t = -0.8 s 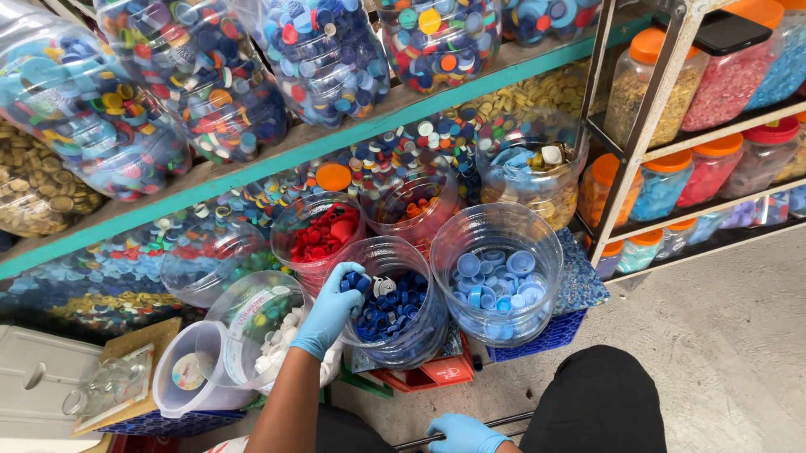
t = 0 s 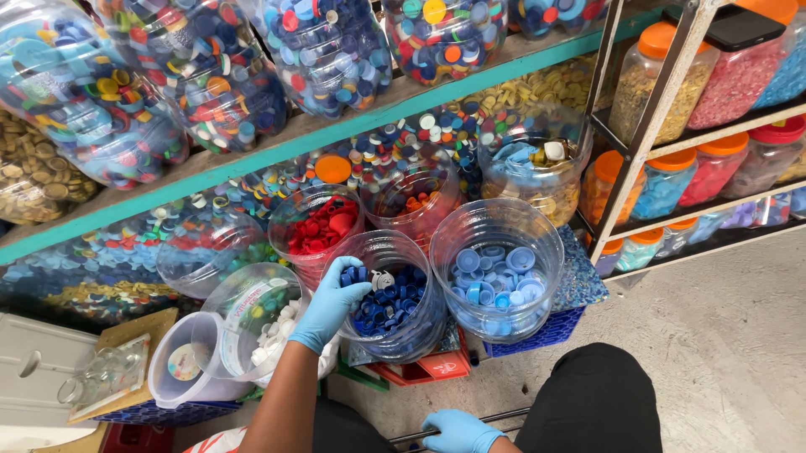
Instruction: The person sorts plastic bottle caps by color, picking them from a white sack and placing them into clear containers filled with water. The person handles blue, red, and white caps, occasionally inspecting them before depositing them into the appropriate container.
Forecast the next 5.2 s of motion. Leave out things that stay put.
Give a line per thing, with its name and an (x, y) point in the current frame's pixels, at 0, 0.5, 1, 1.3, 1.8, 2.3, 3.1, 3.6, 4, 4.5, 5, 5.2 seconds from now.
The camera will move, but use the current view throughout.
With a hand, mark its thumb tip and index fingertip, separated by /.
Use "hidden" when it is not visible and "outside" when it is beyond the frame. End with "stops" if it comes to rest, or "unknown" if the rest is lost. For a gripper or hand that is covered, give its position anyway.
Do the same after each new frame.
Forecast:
handful of dark blue bottle caps: (354, 276) (349, 277) (348, 272) (346, 275) (352, 276) (345, 284) (351, 291) (359, 296) (365, 300) (372, 289) (364, 295) (364, 293)
left hand: (369, 288)/(363, 270) (368, 274)/(362, 273) (364, 268)/(363, 257) (358, 280)/(361, 262) (355, 292)/(366, 266) (357, 283)/(364, 274) (366, 286)/(351, 306) (372, 298)/(355, 309) (356, 321)/(372, 298) (381, 299)/(383, 285) (358, 314)/(375, 283) (373, 294)/(376, 286)

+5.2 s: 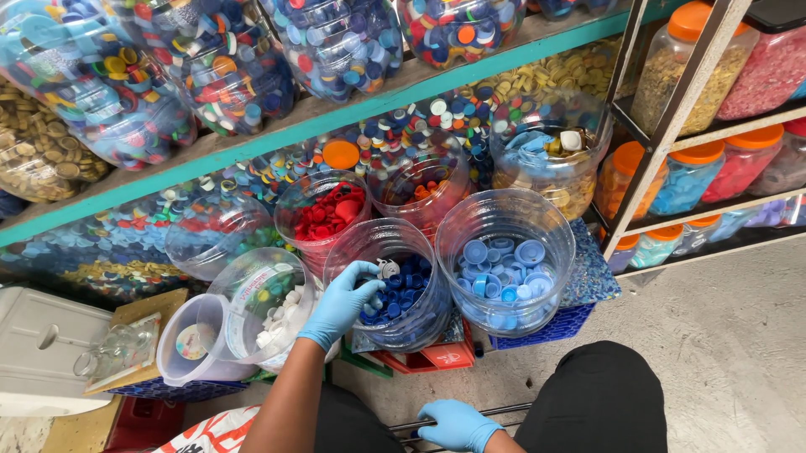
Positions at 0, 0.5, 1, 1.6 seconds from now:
handful of dark blue bottle caps: (366, 282) (371, 276) (375, 273) (279, 319)
left hand: (376, 283)/(379, 275) (381, 286)/(385, 272) (382, 281)/(382, 272) (289, 318)/(292, 299)

